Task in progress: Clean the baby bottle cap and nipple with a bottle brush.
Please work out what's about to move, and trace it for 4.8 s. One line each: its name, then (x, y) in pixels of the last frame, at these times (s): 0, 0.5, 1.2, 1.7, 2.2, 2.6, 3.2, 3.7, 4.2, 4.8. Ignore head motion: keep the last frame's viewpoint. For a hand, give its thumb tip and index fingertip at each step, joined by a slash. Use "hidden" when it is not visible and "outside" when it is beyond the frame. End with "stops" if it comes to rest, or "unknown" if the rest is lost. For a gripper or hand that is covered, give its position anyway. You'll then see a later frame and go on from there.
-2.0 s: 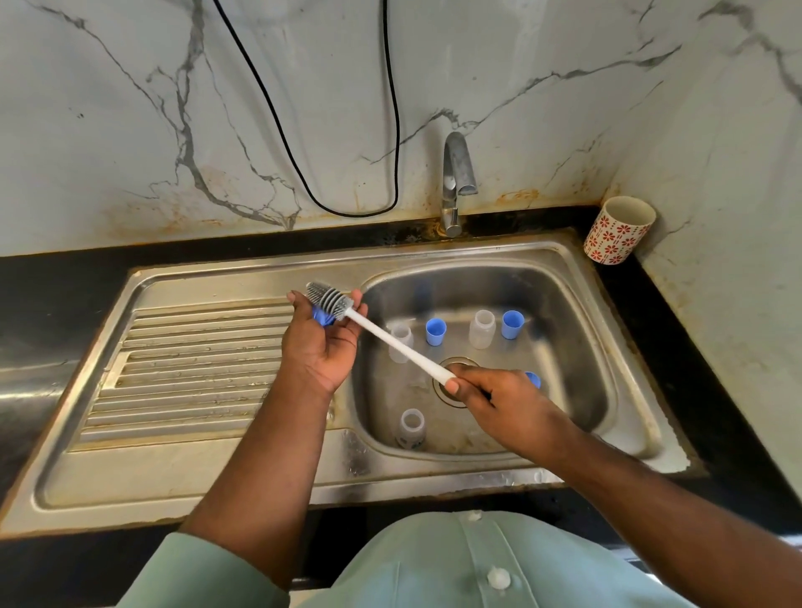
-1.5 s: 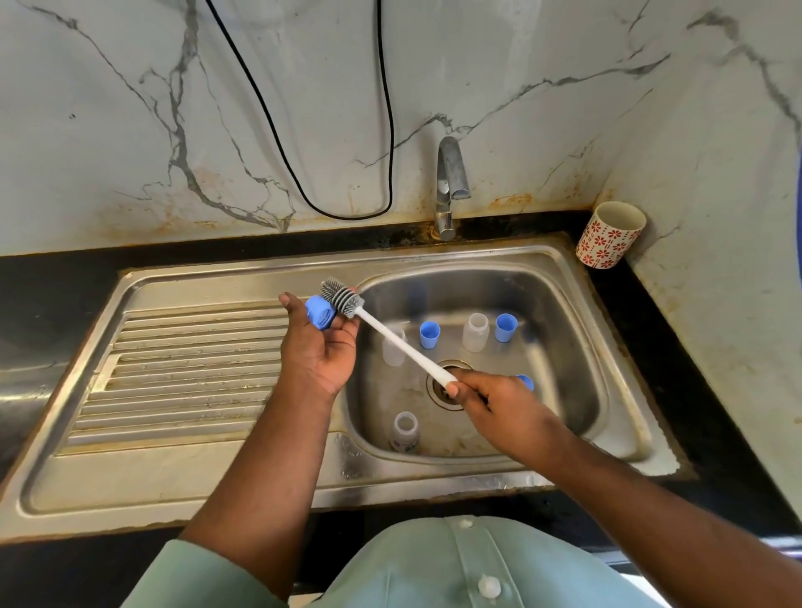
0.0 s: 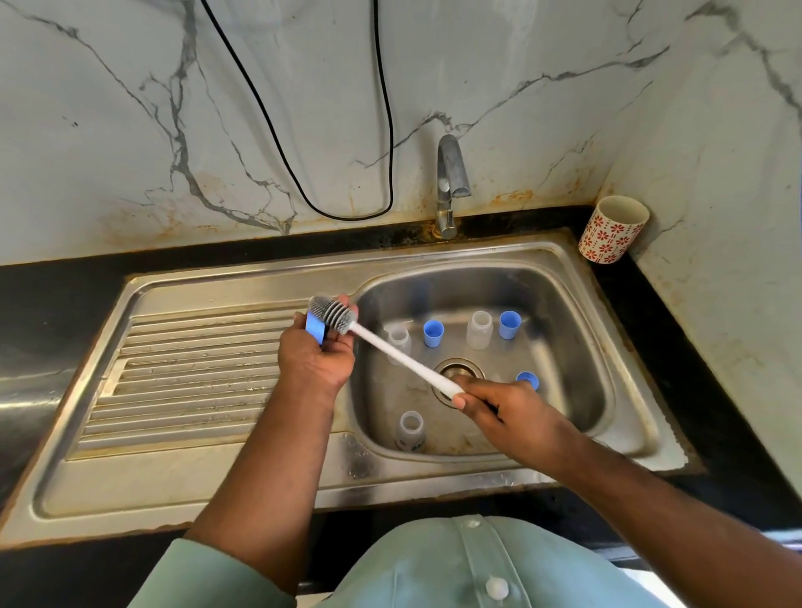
white bottle brush with grey bristles: (411, 365) (404, 353) (387, 339) (391, 329) (384, 333) (392, 332) (399, 315) (400, 326) (401, 336) (389, 335)
periwinkle blue bottle collar ring: (315, 326) (314, 312) (306, 294) (321, 290) (286, 282) (306, 281) (313, 261) (304, 259) (317, 269) (322, 268)
left hand: (306, 311)/(328, 302) (302, 286)/(317, 285) (303, 263)/(315, 265) (302, 275)/(338, 271) (300, 258)/(312, 261) (305, 259)/(328, 264) (320, 240)/(311, 250) (311, 236)/(321, 247) (303, 244)/(325, 245) (294, 241)/(322, 232)
right hand: (454, 396)/(441, 405) (440, 382)/(442, 410) (407, 379)/(395, 378) (410, 355)/(402, 366) (394, 356)/(389, 354) (402, 355)/(397, 350) (408, 339)/(401, 339) (413, 356)/(402, 347) (411, 364)/(410, 378) (400, 364)/(400, 381)

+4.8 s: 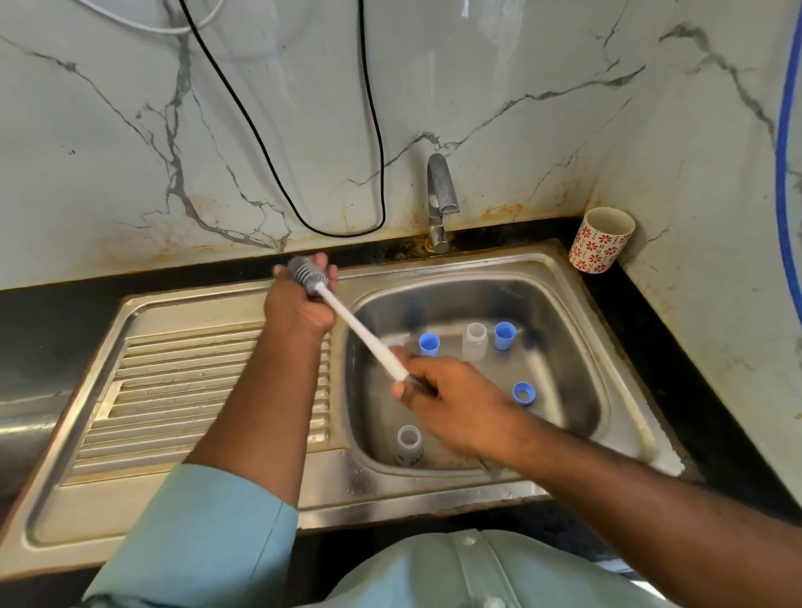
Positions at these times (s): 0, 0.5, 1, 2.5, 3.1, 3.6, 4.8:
white bottle brush with grey bristles: (381, 352) (392, 344) (399, 347) (417, 356) (413, 351) (411, 357) (410, 381)
left hand: (287, 261)/(314, 251) (293, 244)/(327, 265) (295, 250)/(323, 270) (303, 261)/(342, 262) (309, 264)/(338, 258) (307, 265)/(333, 265) (291, 285)/(326, 274)
right hand: (392, 380)/(393, 397) (406, 379)/(388, 366) (416, 384)/(397, 357) (443, 389)/(431, 383) (441, 385)/(420, 372) (437, 392)/(418, 369) (442, 411)/(420, 379)

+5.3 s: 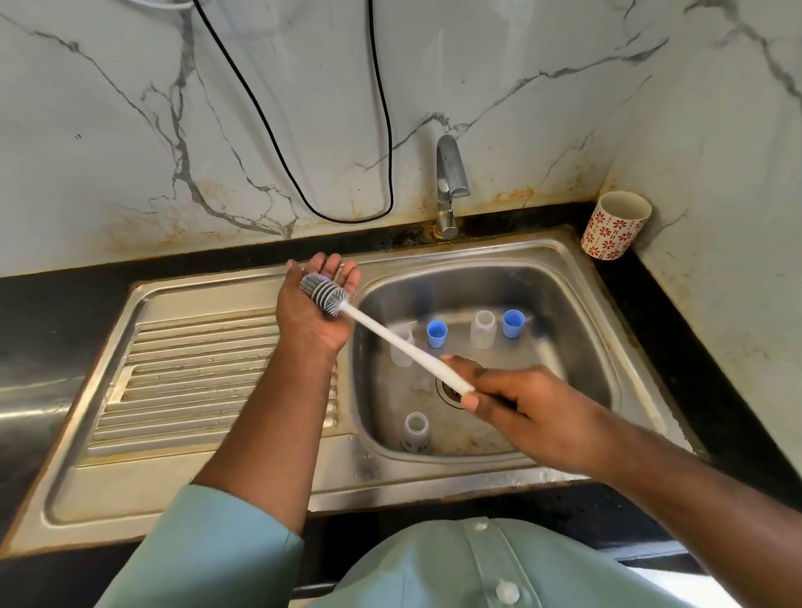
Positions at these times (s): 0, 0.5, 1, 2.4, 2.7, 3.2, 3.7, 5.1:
white bottle brush with grey bristles: (426, 362) (429, 342) (428, 349) (416, 355) (415, 348) (427, 351) (420, 349) (473, 358)
periwinkle blue bottle collar ring: hidden (333, 290) (335, 299) (321, 294) (332, 300) (344, 300) (325, 294) (417, 388)
left hand: (305, 258)/(335, 250) (308, 255)/(344, 256) (324, 266)/(348, 267) (306, 268)/(343, 260) (315, 266)/(348, 264) (327, 268)/(359, 267) (303, 262)/(333, 256) (426, 395)/(414, 378)
right hand: (463, 391)/(440, 370) (458, 366)/(435, 354) (461, 370)/(440, 364) (450, 385)/(444, 403) (440, 375)/(433, 391) (456, 385)/(439, 376) (452, 385)/(433, 368) (488, 379)/(482, 360)

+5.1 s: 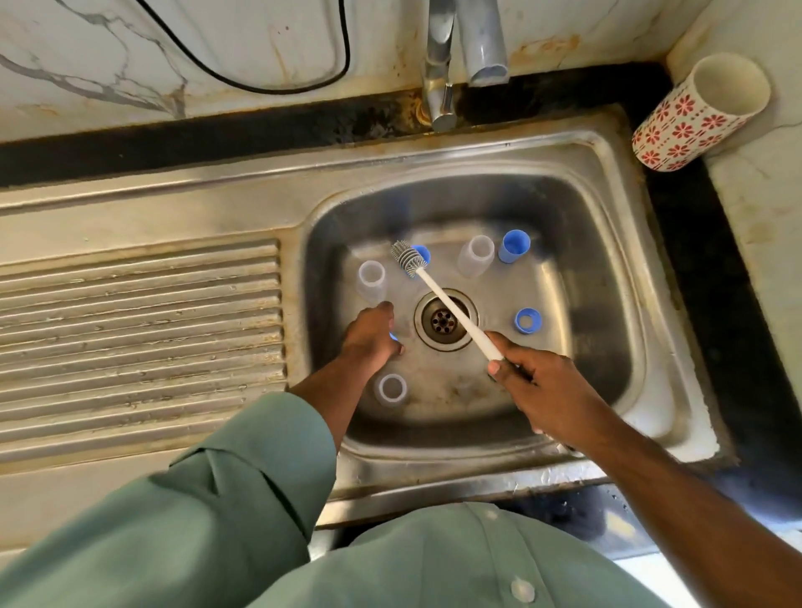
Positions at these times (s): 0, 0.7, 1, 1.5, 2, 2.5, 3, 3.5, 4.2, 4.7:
white bottle brush with grey bristles: (471, 328) (477, 322) (544, 316) (616, 310) (614, 355) (461, 420) (443, 378) (455, 371) (452, 380) (436, 428)
sky blue bottle collar ring: hidden (506, 372) (506, 372) (515, 369) (436, 301) (291, 285) (255, 257) (249, 256) (253, 253) (240, 253)
left hand: (404, 347)/(389, 327) (387, 358)/(382, 340) (440, 322)/(432, 328) (520, 389)/(509, 348) (428, 293)/(442, 292) (288, 271)/(310, 269) (240, 249)/(236, 229) (236, 245)/(239, 229) (233, 252)/(239, 229) (220, 258)/(208, 227)
right hand: (491, 362)/(481, 330) (497, 354)/(488, 320) (564, 353)/(556, 316) (637, 341)/(622, 303) (646, 405)/(634, 354) (505, 464)/(469, 432) (495, 416)/(462, 369) (503, 403)/(471, 357) (504, 414)/(472, 383) (491, 448)/(459, 442)

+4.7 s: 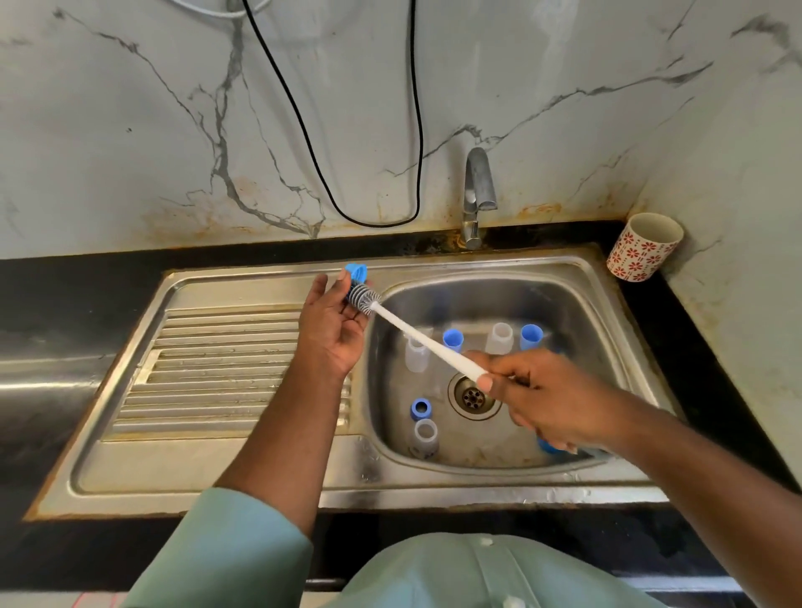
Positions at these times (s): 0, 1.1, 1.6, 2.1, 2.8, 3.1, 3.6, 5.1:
white bottle brush with grey bristles: (451, 359) (451, 345) (446, 353) (447, 365) (466, 357) (522, 341) (524, 361) (485, 354)
sky blue bottle collar ring: (356, 276) (345, 261) (343, 272) (350, 280) (415, 333) (431, 368) hidden (401, 282)
left hand: (350, 272)/(336, 272) (363, 250)/(343, 242) (356, 251)/(353, 249) (347, 263)/(362, 261) (342, 271)/(362, 279) (404, 302)/(410, 312) (463, 383)/(460, 375) (389, 274)/(402, 277)
right hand: (482, 372)/(464, 369) (474, 367)/(456, 363) (468, 380)/(451, 378) (473, 397)/(456, 378) (495, 391)/(479, 356) (545, 373)/(531, 344) (548, 391)/(535, 370) (515, 393)/(492, 371)

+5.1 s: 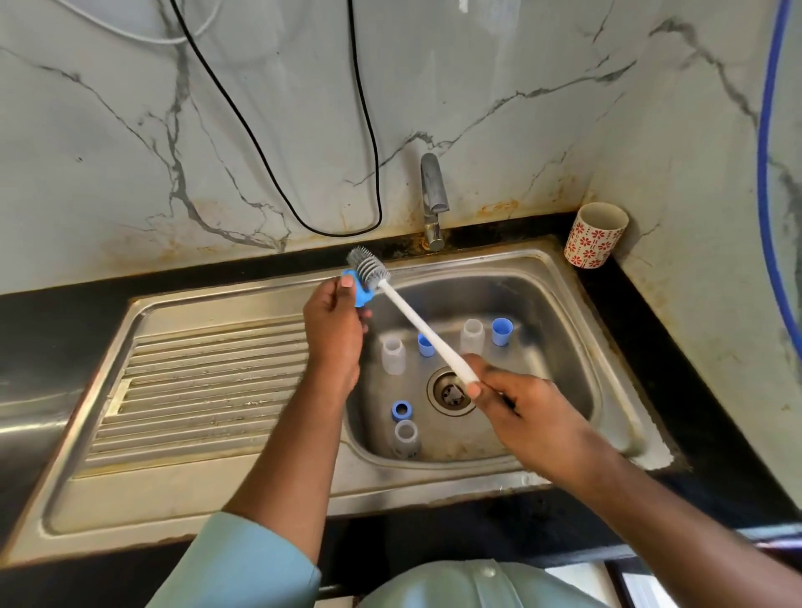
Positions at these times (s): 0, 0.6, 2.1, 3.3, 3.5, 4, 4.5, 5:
white bottle brush with grey bristles: (444, 350) (434, 329) (417, 333) (448, 336) (462, 339) (550, 341) (566, 329) (573, 331)
sky blue bottle collar ring: (357, 288) (352, 275) (325, 268) (364, 281) (380, 279) (482, 350) (523, 398) (530, 377)
left hand: (349, 281)/(362, 283) (340, 275)/(352, 273) (323, 257)/(339, 253) (340, 254)/(376, 258) (356, 250)/(384, 252) (482, 349)/(471, 351) (520, 448)/(501, 402) (523, 386)/(523, 366)
right hand: (474, 384)/(451, 365) (458, 361)/(440, 334) (445, 364)/(428, 342) (478, 369)/(459, 356) (489, 368)/(468, 348) (570, 364)/(554, 351) (579, 349)/(568, 327) (591, 353)/(580, 329)

